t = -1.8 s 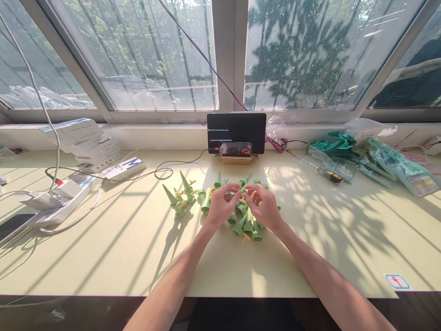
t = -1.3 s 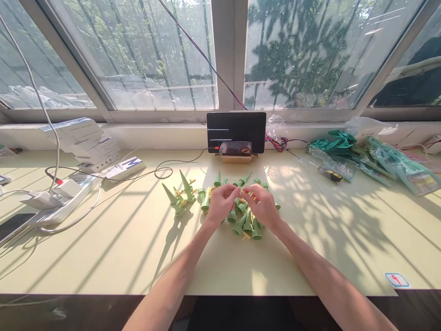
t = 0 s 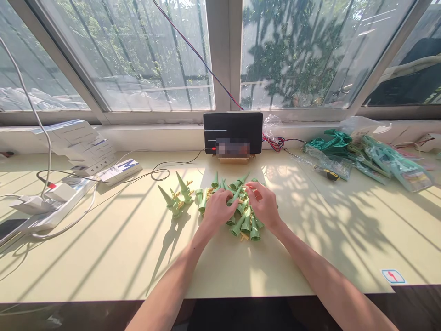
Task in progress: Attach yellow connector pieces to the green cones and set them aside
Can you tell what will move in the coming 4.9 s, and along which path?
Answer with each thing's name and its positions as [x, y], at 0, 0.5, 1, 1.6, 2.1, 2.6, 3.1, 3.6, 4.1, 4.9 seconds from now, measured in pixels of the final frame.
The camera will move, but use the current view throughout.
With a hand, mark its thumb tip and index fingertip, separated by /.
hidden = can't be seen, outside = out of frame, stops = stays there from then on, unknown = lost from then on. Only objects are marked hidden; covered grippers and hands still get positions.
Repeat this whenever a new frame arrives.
green plastic cone: [237, 193] [237, 192] [233, 182] [231, 182] [230, 181] [232, 181] stops
left hand: [238, 199]/[234, 203] [237, 195]/[235, 200] [234, 186]/[232, 185] [233, 187]/[231, 185] [232, 185]/[229, 187] [234, 186]/[231, 187] stops

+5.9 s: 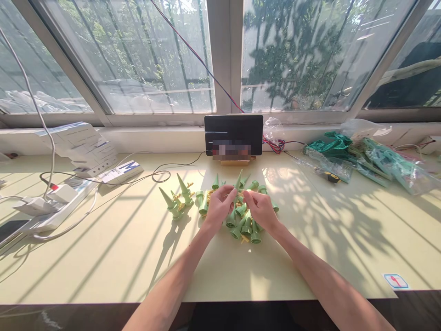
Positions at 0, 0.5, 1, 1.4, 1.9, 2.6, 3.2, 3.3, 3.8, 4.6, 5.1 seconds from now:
right hand: [245, 192]/[248, 207] [242, 195]/[242, 196] [245, 193]/[247, 207] [243, 194]/[242, 193] [245, 193]/[246, 201] [250, 189]/[252, 204] [247, 192]/[245, 192] [245, 193]/[243, 191] [244, 194]/[243, 193] [243, 195]/[243, 197] [244, 195]/[245, 202]

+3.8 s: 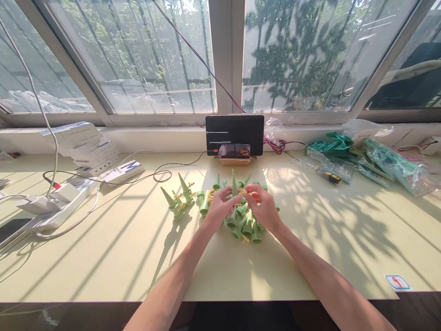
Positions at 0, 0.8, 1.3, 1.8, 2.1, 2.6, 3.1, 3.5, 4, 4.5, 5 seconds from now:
right hand: [245, 194]/[244, 193] [244, 195]/[244, 197] [245, 195]/[246, 202] [246, 194]/[252, 207] [246, 194]/[252, 207] [243, 196]/[242, 198] [245, 196]/[243, 200] [245, 196]/[244, 202] stops

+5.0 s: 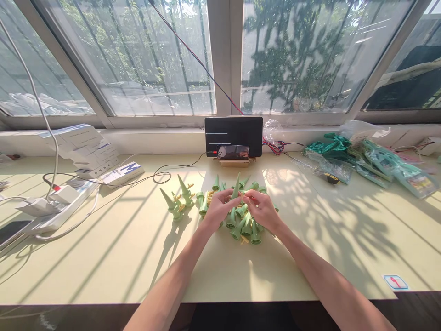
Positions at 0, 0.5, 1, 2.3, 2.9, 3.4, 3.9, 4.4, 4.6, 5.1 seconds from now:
green plastic cone: [236, 188] [238, 188] [240, 188] [232, 190] [146, 173] [155, 181] [161, 188] stops
yellow connector piece: [243, 195] [241, 196] [242, 196] [240, 193] [159, 172] [165, 181] [170, 187] stops
left hand: [243, 197]/[243, 196] [237, 190]/[238, 190] [239, 191]/[241, 192] [237, 194]/[232, 193] [160, 178]/[150, 176] [164, 187]/[159, 182] [167, 195]/[163, 189] [168, 193]/[162, 188] [168, 193]/[161, 189] [164, 193]/[156, 188]
right hand: [244, 197]/[245, 205] [240, 199]/[243, 201] [240, 199]/[242, 202] [247, 195]/[258, 205] stops

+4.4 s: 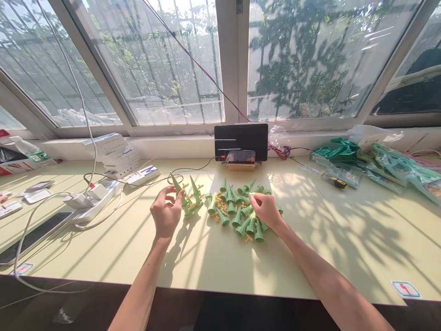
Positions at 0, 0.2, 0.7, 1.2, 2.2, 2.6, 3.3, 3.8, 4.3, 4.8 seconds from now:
green plastic cone: [212, 205] [212, 205] [212, 205] [213, 202] [212, 201] [226, 198] [245, 187] [239, 190] [229, 186] [225, 184]
left hand: [182, 191]/[177, 187] [182, 191]/[176, 187] [179, 191]/[172, 186] [215, 201]/[214, 201] [213, 206]/[212, 208] [226, 203]/[225, 203] [244, 195]/[247, 197] [243, 197]/[242, 201] [235, 190]/[234, 194] [229, 186]/[232, 188]
right hand: [251, 197]/[262, 206] [251, 197]/[263, 206] [251, 197]/[263, 206] [251, 196]/[262, 206] [251, 197]/[261, 207] [251, 195]/[260, 207] [246, 196]/[246, 194] [243, 202]/[241, 197] [246, 200]/[245, 199] [247, 201]/[245, 205]

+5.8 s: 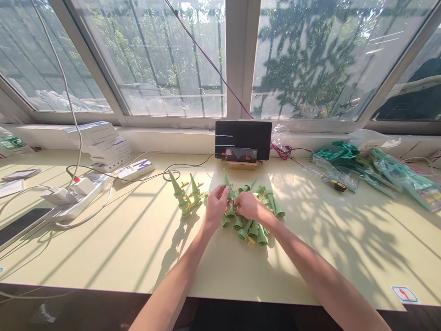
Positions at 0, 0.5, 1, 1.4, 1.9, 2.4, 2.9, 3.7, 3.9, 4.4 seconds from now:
green plastic cone: [227, 184] [227, 183] [227, 183] [235, 186] [238, 188] stops
yellow connector piece: hidden [232, 209] [240, 205] [244, 201] [244, 198] stops
left hand: [231, 187]/[233, 188] [230, 187]/[233, 188] [230, 187]/[230, 187] [236, 189]/[238, 190] [239, 191]/[239, 191] [242, 193]/[243, 194] stops
right hand: [239, 211]/[236, 211] [238, 211]/[238, 214] [241, 204]/[242, 205] [245, 200]/[244, 199] [245, 199]/[244, 198] [247, 199]/[243, 195] [248, 197]/[249, 187] [248, 200]/[243, 192] [249, 199]/[243, 192] [249, 197]/[246, 195]

